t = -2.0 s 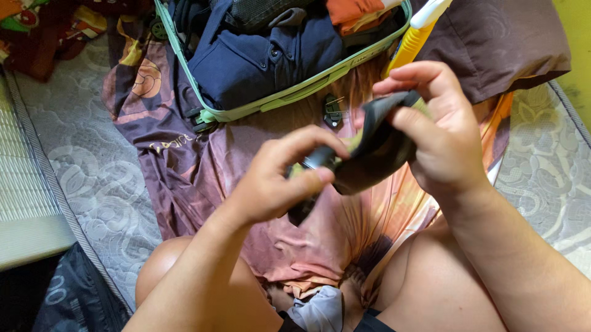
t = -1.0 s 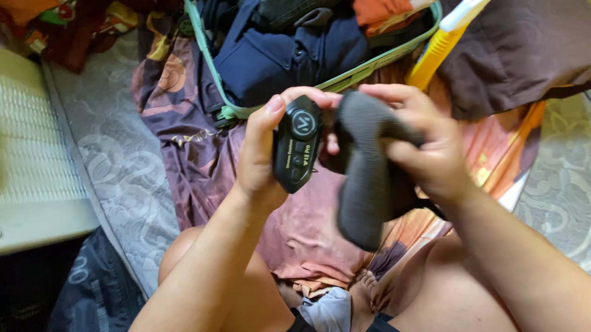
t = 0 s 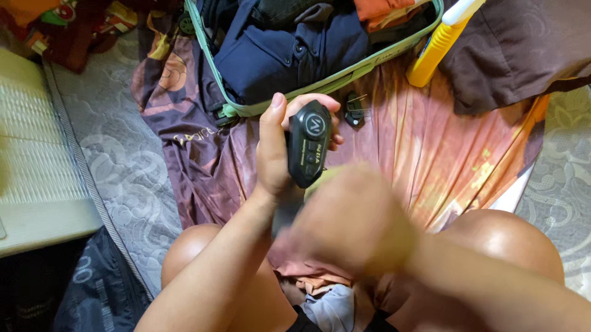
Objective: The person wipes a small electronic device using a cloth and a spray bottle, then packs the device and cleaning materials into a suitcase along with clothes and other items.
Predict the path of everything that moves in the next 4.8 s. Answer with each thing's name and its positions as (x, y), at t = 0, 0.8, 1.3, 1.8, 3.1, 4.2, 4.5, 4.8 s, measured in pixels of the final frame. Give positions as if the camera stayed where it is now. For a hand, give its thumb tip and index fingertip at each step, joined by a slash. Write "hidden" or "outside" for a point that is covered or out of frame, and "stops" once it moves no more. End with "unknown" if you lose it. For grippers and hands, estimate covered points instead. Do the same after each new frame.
black helmet intercom device: (309, 144) (334, 139) (369, 142) hidden outside outside outside outside
black helmet intercom device: (354, 109) (354, 109) (354, 109) (362, 106) outside hidden hidden outside
gray and green microfiber cloth: (309, 196) (485, 77) (494, 85) (493, 63) outside outside outside outside
left hand: (275, 95)/(332, 106) (332, 114)/(339, 114) (376, 133)/(341, 105) (363, 141)/(360, 119) outside outside outside outside
right hand: (293, 212)/(302, 206) (583, 16)/outside (584, 17)/outside outside outside outside outside outside

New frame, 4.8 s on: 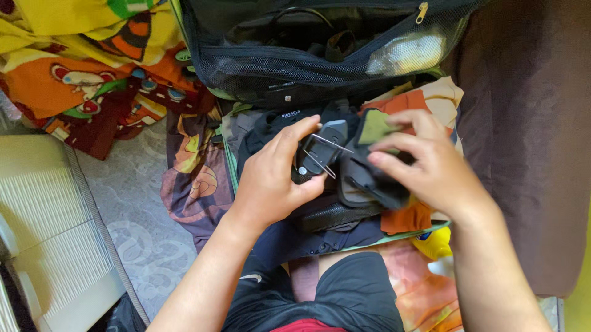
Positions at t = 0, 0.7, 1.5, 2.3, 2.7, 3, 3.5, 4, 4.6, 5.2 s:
black helmet intercom device: (316, 157) (288, 172) (275, 25) hidden hidden hidden hidden hidden hidden hidden
black helmet intercom device: (334, 132) (375, 127) (328, 15) (308, 29) (308, 29) hidden hidden hidden hidden hidden
gray and green microfiber cloth: (371, 164) (384, 154) stops
black suitcase divider with zippered mesh pocket: (323, 46) (323, 46) (340, 26) (329, 28) (338, 22) (337, 18) (336, 11) (323, 11) (330, 37) (375, 38)
left hand: (321, 174)/(313, 115) (302, 176)/(283, 154) (277, 47)/outside (257, 24)/(223, 8) outside outside outside (163, 3)/outside (233, 48)/(222, 31) (275, 85)/(268, 46)
right hand: (380, 156)/(382, 145) (373, 138)/(385, 101) (325, 29)/outside outside outside unknown

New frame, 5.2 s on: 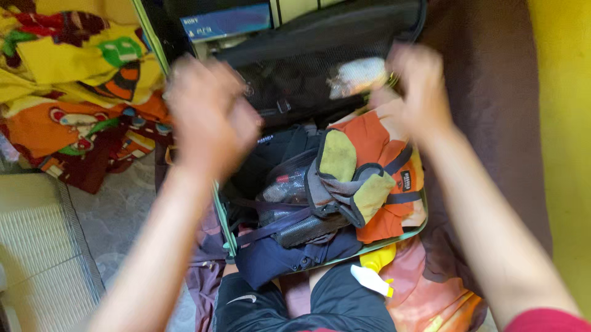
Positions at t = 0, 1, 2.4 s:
gray and green microfiber cloth: (346, 180) (471, 288) outside
yellow spray bottle: (376, 263) (408, 275) (442, 325)
left hand: (244, 117)/(233, 87) (421, 318)/(420, 300) (256, 195)/(224, 170)
right hand: (376, 102)/(393, 63) (454, 286)/(456, 270) (408, 193)/(448, 136)

